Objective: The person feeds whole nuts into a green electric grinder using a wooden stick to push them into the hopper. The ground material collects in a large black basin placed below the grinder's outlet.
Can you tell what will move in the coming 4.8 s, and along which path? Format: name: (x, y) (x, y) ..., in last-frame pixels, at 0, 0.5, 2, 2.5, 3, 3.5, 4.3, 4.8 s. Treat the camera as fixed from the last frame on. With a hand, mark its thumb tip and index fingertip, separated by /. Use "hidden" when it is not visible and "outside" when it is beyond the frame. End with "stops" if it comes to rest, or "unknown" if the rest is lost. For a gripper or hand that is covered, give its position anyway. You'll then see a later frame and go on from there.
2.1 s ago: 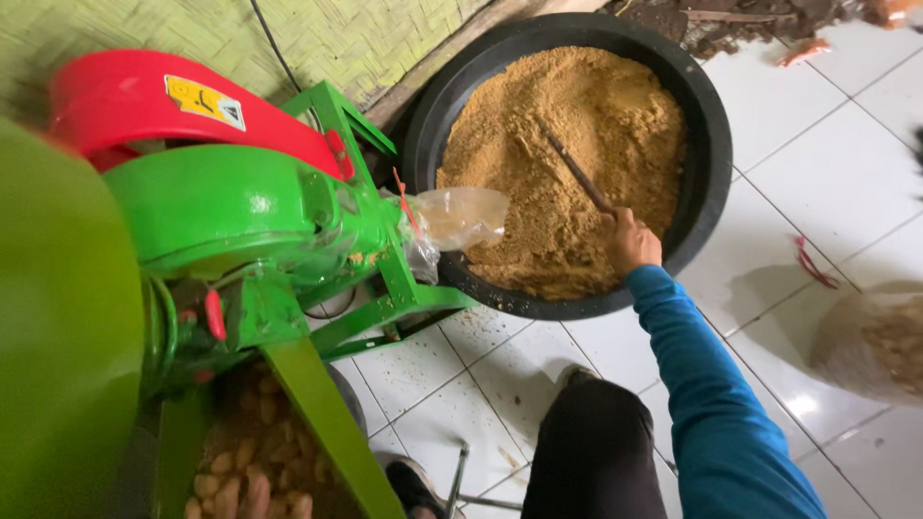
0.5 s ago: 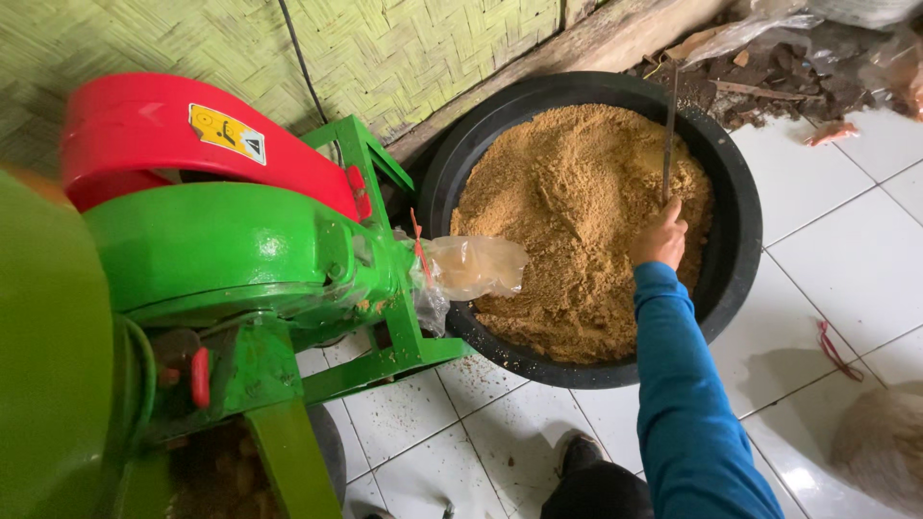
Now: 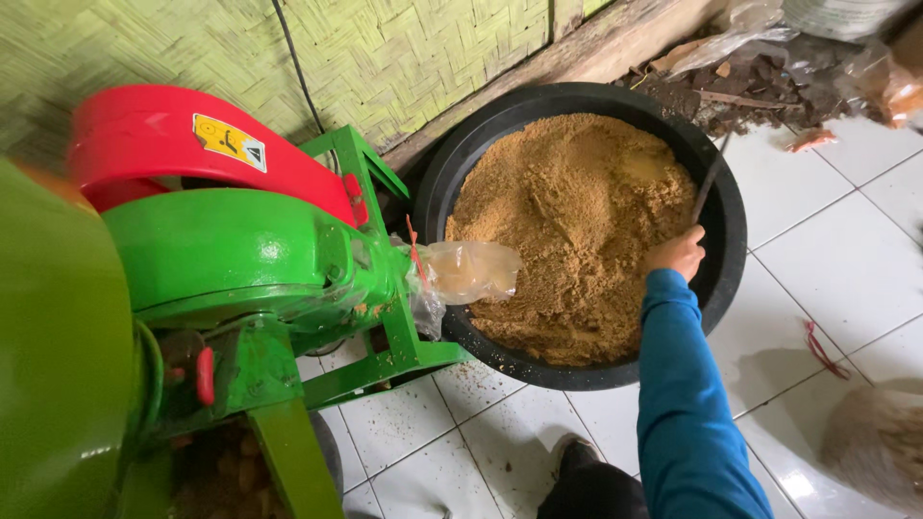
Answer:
flat wooden stick: (710, 185) (618, 232) outside outside outside outside hidden outside
loose pile of whole nuts: (231, 476) (231, 476) (280, 496) (282, 488) (299, 461) (333, 420) (262, 503) (282, 470)
right hand: (660, 236)/(701, 217) (637, 298)/(648, 287) unknown

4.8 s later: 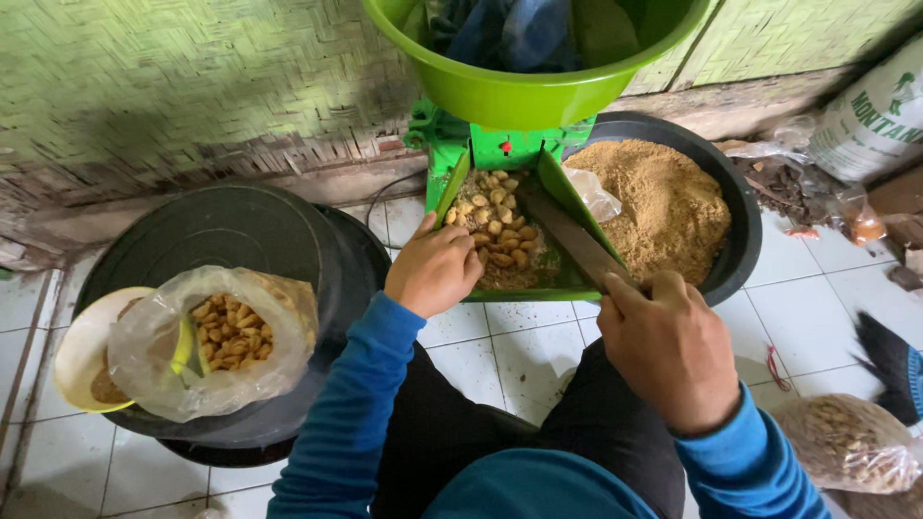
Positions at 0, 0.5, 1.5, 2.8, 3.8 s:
flat wooden stick: (577, 242) (576, 242) (572, 227) (592, 235) (551, 211)
loose pile of whole nuts: (493, 221) (497, 219) (491, 207) (499, 197) (493, 203)
left hand: (475, 256)/(466, 257) (476, 256)/(467, 256) (510, 284)/(519, 268) (515, 264)/(521, 254) (492, 247)/(488, 238)
right hand: (605, 299)/(605, 279) (602, 309)/(606, 288) (608, 272)/(607, 251) (622, 298)/(623, 272) (565, 256)/(566, 244)

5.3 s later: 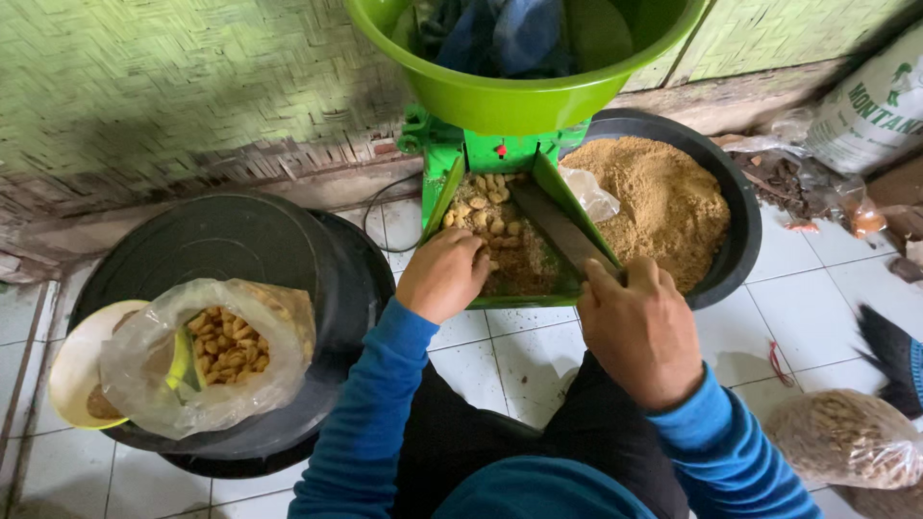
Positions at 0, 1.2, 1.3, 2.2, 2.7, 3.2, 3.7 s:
flat wooden stick: (564, 232) (550, 221) (557, 222) (644, 252) (658, 249) (682, 236) (707, 314)
loose pile of whole nuts: (487, 211) (490, 219) (490, 216) (498, 224) (503, 215) (505, 205) (509, 209)
left hand: (485, 260)/(477, 254) (485, 263)/(482, 248) (485, 263)/(482, 251) (463, 248)/(465, 247) (499, 275)/(488, 271) (561, 255)/(557, 252) (514, 267)/(506, 241)
right hand: (585, 288)/(587, 259) (563, 269)/(570, 261) (578, 266)/(579, 253) (732, 311)/(734, 283) (767, 306)/(764, 283) (810, 314)/(810, 298) (813, 367)/(803, 329)

